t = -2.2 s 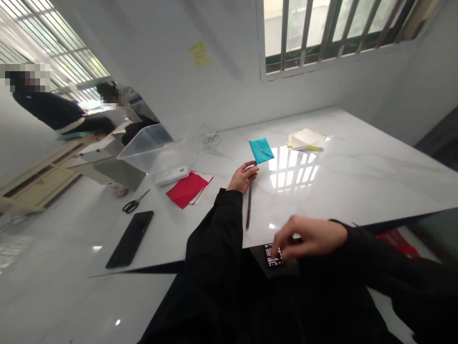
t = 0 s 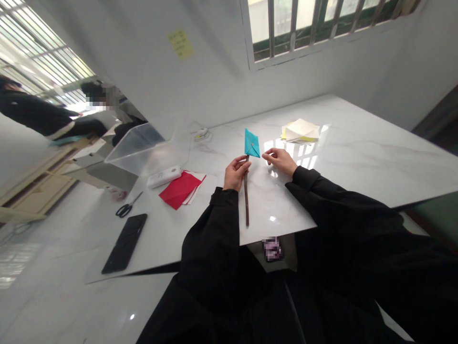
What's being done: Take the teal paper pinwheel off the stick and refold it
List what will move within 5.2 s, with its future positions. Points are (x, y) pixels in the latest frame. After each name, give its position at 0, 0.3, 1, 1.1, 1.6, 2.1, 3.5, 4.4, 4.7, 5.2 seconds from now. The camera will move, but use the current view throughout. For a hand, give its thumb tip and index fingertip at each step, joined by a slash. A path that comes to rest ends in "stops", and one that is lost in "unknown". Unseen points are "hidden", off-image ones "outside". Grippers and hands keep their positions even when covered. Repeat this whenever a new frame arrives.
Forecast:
right hand: (261, 155)/(264, 158) (261, 150)/(264, 162) (264, 146)/(266, 148) (264, 147)/(264, 153) (264, 147)/(267, 146) unknown

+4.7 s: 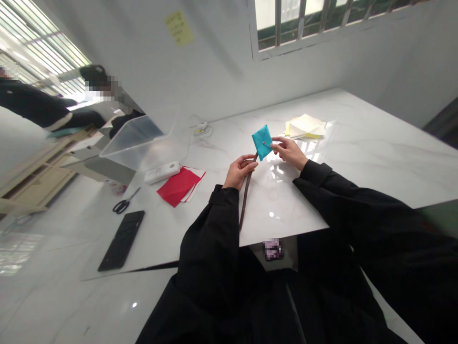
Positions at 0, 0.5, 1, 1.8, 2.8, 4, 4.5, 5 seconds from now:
right hand: (268, 144)/(269, 142) (271, 139)/(271, 137) (271, 138)/(271, 152) (271, 140)/(269, 152) (275, 135)/(274, 145) (278, 137)/(273, 119) (296, 145)/(298, 151) (285, 126)/(273, 108)

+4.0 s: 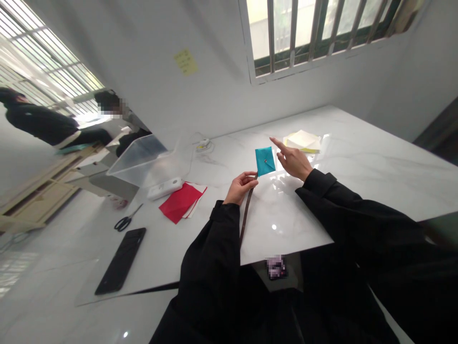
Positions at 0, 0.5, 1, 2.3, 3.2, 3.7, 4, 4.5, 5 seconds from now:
teal folded paper: (265, 161) (264, 161) (263, 161) (234, 160) (240, 170) (241, 169) (246, 163) (246, 168) (246, 169)
brown wooden stick: (247, 205) (246, 202) (245, 204) (253, 204) (256, 216) (250, 219) (250, 212) stops
small metal pin: (266, 161) (263, 161) (262, 160) hidden (240, 168) (241, 168) (246, 161) (245, 165) (245, 168)
left hand: (259, 182)/(257, 174) (259, 182)/(256, 175) (258, 182)/(256, 175) (231, 165)/(232, 165) (241, 167)/(244, 168) (242, 166)/(244, 168) (237, 166)/(235, 167) (243, 166)/(241, 165) (245, 168)/(243, 168)
right hand: (278, 153)/(272, 136) (296, 159)/(297, 164) (284, 142)/(272, 126) (246, 203)/(252, 212) (248, 172)/(249, 175) (248, 172)/(252, 174) (252, 167)/(256, 169) stops

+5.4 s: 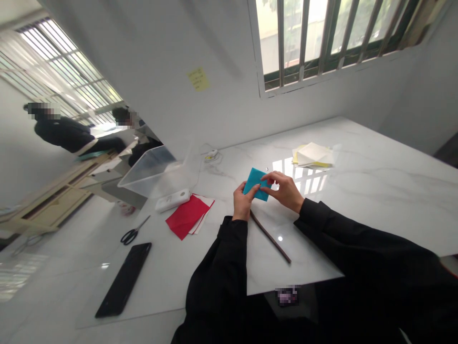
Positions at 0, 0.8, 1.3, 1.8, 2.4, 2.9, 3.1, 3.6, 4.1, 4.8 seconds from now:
teal folded paper: (257, 184) (258, 185) (247, 184) (244, 183) (245, 183) (244, 183) (245, 183) (253, 182) (256, 179) (255, 175)
small metal pin: (258, 184) (261, 188) (267, 182) (272, 188) (262, 172) stops
left hand: (260, 184)/(255, 182) (261, 185)/(258, 185) (247, 183)/(243, 184) (244, 183)/(240, 185) (244, 183)/(241, 184) (243, 183)/(239, 183) (244, 184)/(239, 182) (245, 183)/(239, 178) (251, 184)/(244, 179) (249, 183)/(238, 174)
right hand: (263, 185)/(263, 180) (263, 188)/(264, 187) (267, 183)/(269, 183) (277, 190)/(273, 191) (275, 188)/(270, 182) (271, 176)/(265, 173) (265, 177)/(261, 174) (262, 185)/(260, 166) (269, 182)/(258, 174) (269, 177)/(262, 164)

